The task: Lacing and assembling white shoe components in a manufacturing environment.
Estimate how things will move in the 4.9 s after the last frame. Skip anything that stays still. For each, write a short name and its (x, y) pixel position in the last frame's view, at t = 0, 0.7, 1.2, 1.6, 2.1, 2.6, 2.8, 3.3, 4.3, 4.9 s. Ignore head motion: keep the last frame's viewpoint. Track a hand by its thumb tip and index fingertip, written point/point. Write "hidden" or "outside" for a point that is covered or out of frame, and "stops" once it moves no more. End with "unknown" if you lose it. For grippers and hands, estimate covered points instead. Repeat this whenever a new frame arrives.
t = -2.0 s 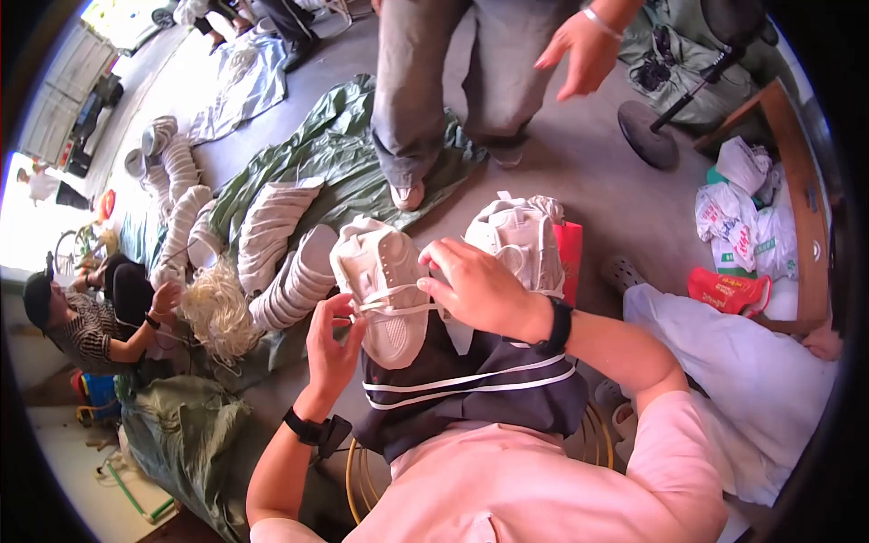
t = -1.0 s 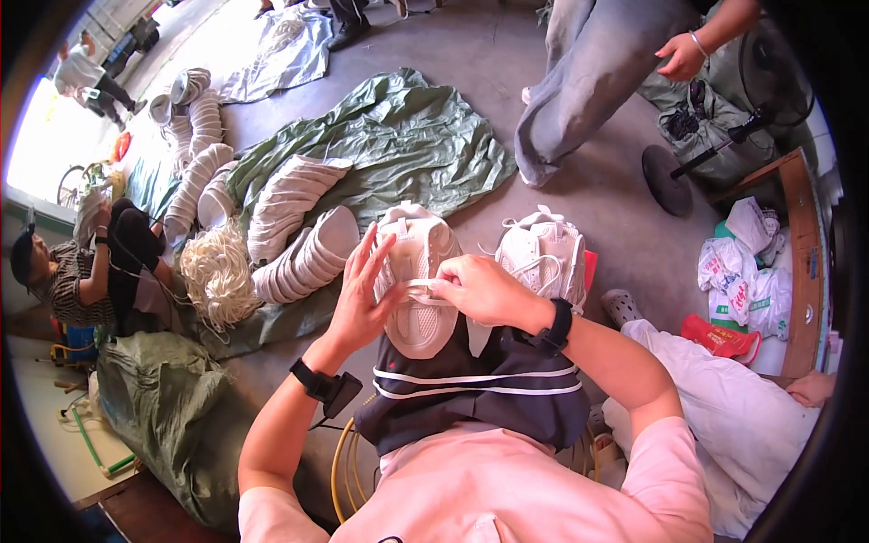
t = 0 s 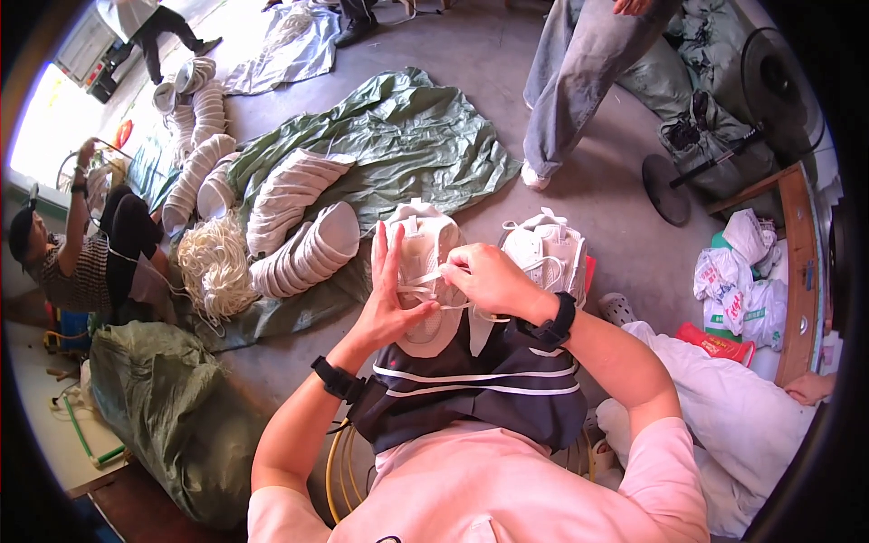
white sneaker upper: (418, 274) (422, 273) (426, 273) (418, 271) (435, 293) (421, 275) (418, 276) (413, 276) (407, 273) (403, 283)
white shoelace: (428, 281) (437, 269) (438, 267) (432, 264) (444, 310) (427, 304) (424, 304) (424, 302) (409, 298) (403, 310)
left hand: (446, 306)/(403, 222) (440, 305)/(410, 223) (419, 281)/(414, 229) (442, 291)/(410, 221) (448, 304)/(428, 246) (373, 305)/(396, 292) (370, 314)/(390, 303) (372, 308)/(392, 291) (418, 332)/(399, 300) (416, 345)/(394, 322)
right hand: (447, 265)/(456, 275) (461, 253)/(470, 271) (457, 250)/(465, 269) (452, 242)/(466, 270) (468, 304)/(464, 322) (468, 310)/(479, 296) (463, 310)/(477, 302) (456, 317)/(468, 305) (425, 292)/(450, 299) (419, 304)/(423, 294)

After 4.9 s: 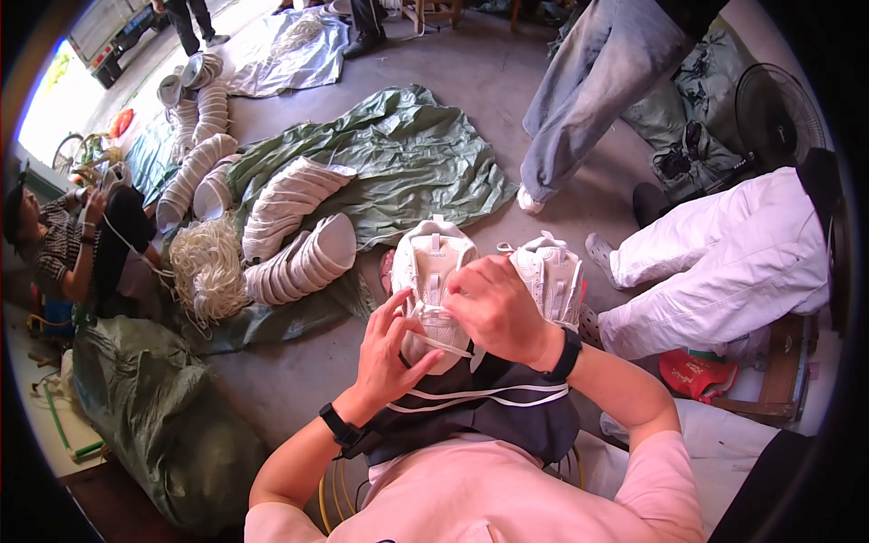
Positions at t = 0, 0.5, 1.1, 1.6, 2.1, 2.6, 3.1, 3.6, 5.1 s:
white sneaker upper: (433, 291) (434, 297) (450, 293) (464, 290) (476, 285) (480, 284) (482, 282) (482, 275) (482, 267)
white shoelace: (436, 315) (450, 304) (497, 285) (532, 282) (508, 289) (518, 284) (566, 264) (609, 244) (644, 259)
left hand: (444, 349)/(423, 327) (442, 355)/(429, 318) (454, 353)/(432, 330) (465, 348)/(442, 330) (477, 344)/(456, 326) (483, 342)/(459, 326) (484, 340)/(461, 324) (482, 329)/(462, 314) (494, 281)/(506, 264)
right hand: (455, 309)/(460, 299) (482, 300)/(493, 290) (602, 251)/(595, 243) (641, 250)/(633, 249) (550, 295)/(539, 277) (579, 272)/(574, 263) (652, 234)/(648, 230) (723, 208)/(721, 200) (786, 233)/(786, 220)

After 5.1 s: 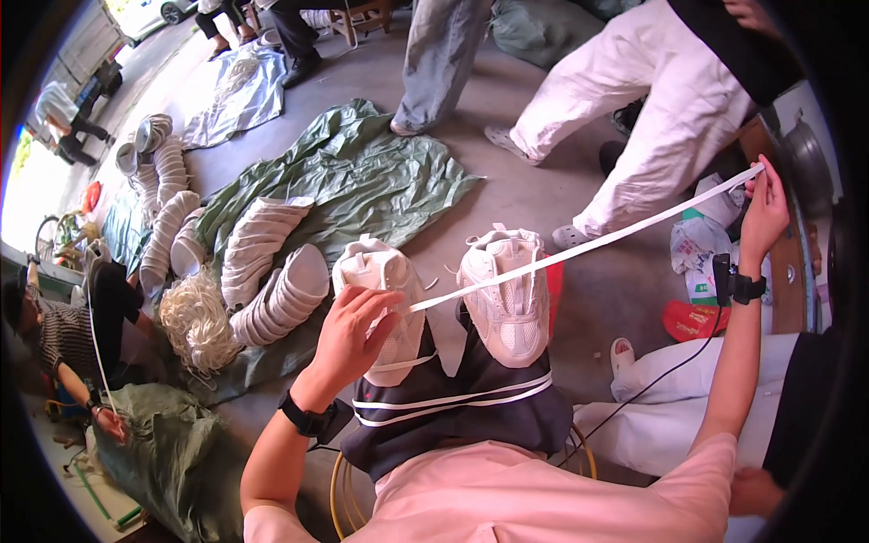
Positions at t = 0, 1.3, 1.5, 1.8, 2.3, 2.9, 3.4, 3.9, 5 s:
white sneaker upper: (380, 301) (390, 310) (390, 310) (390, 310) (390, 318) (388, 324) (384, 327) (371, 327) (360, 365)
white shoelace: (570, 252) (449, 317) (430, 335) (403, 321) (406, 346) (422, 402) (447, 410) (454, 421) (508, 414)
left hand: (395, 313)/(403, 293) (418, 386)/(416, 386) (414, 392)/(416, 393) (402, 417)/(411, 408) (393, 435)/(410, 424) outside/(423, 524) outside/(452, 535) outside/(442, 533) (468, 536)/(466, 513)
right hand: (765, 170)/(763, 153) (514, 272)/(503, 261) (457, 305)/(451, 301) (429, 317)/(421, 304) (421, 316)/(419, 312) (419, 324)/(419, 314) (414, 328)/(416, 320) (417, 334)/(415, 327) (408, 349)/(404, 336)

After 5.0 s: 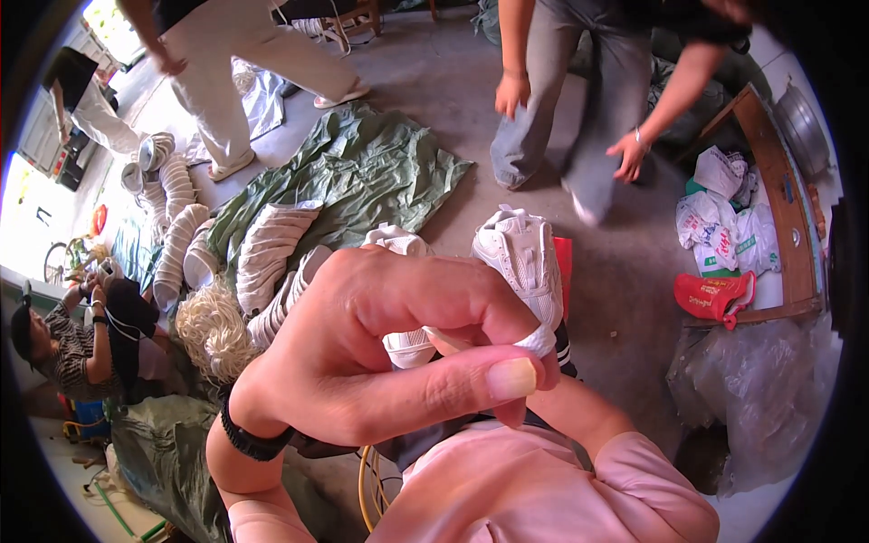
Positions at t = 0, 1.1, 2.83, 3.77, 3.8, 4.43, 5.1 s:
white sneaker upper: (401, 292) (371, 244) (458, 273) (470, 264) stops
white shoelace: (535, 343) (558, 324) (485, 287) (476, 286) (475, 285) (487, 271) (496, 252)
left hand: (523, 384)/(516, 378) (551, 355)/(544, 355) (430, 286)/(423, 301) (431, 291)/(427, 293) (431, 291)/(427, 293) (438, 291)/(426, 292) (439, 292)/(427, 294)
right hand: (433, 312)/(429, 298) (411, 327)/(403, 311) (440, 296)/(442, 244) (444, 300)/(454, 238) (445, 297)/(454, 238) (456, 276)/(462, 230) (434, 274)/(440, 223)

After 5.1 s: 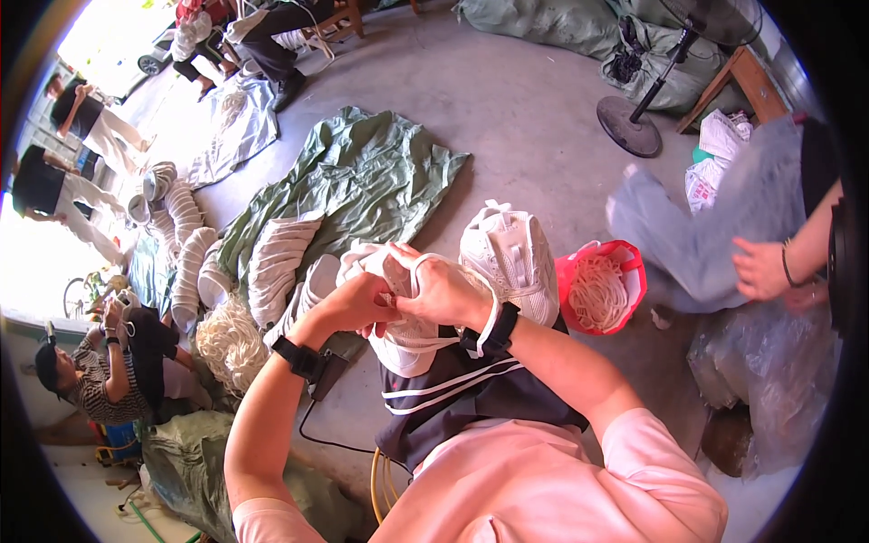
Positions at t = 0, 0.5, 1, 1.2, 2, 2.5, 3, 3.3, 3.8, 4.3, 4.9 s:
white shoelace: (459, 267) (461, 266) (463, 260) (466, 259) (455, 264) (447, 280) (444, 280) (418, 296) (359, 300) (399, 305) (360, 293)
left hand: (403, 313)/(393, 315) (404, 312)/(401, 314) (398, 304)/(400, 304) (406, 306)/(405, 302) (386, 309)/(384, 305) (374, 307)/(372, 305) (386, 310)/(380, 309) (317, 283)/(314, 286) (254, 282)/(239, 263) (394, 301)/(381, 287) (316, 279)/(312, 267)
right hand: (393, 297)/(401, 243) (407, 296)/(395, 246) (407, 290)/(406, 238) (414, 292)/(410, 241) (405, 296)/(404, 234) (404, 320)/(410, 242) stops

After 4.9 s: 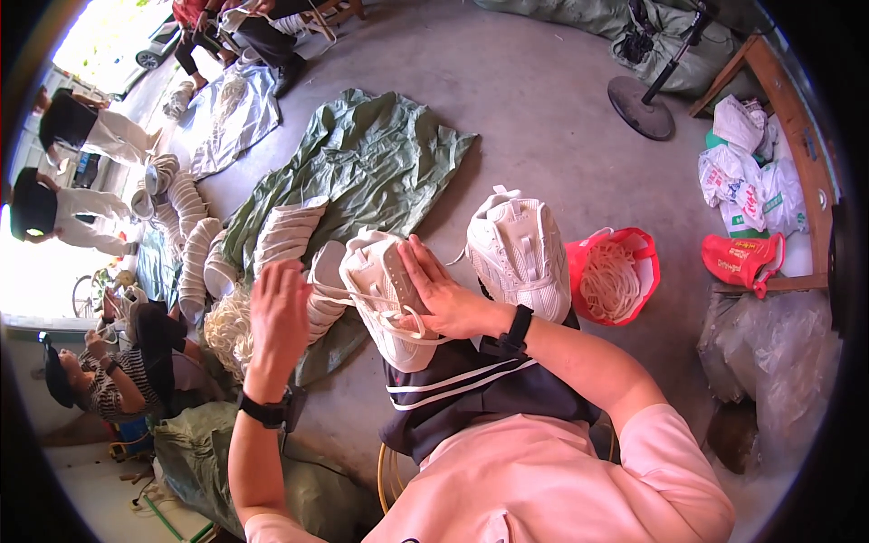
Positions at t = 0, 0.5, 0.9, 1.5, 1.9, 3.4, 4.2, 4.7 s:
white shoelace: (356, 300) (358, 294) (382, 310) (373, 301) (369, 303) (373, 309) (389, 330) (386, 326)
left hand: (309, 285)/(304, 274) (343, 296)/(337, 285) (389, 323)/(387, 317) (378, 306)/(370, 297) (357, 300)/(353, 292) (365, 305)/(365, 309) (381, 330)/(375, 344) (382, 329)/(377, 338)
right hand: (404, 322)/(409, 240) (408, 316)/(412, 238) (404, 320)/(409, 240) (398, 325)/(411, 239) (400, 323)/(409, 239) (395, 326)/(409, 240) (422, 352)/(425, 341) (387, 326)/(423, 331)

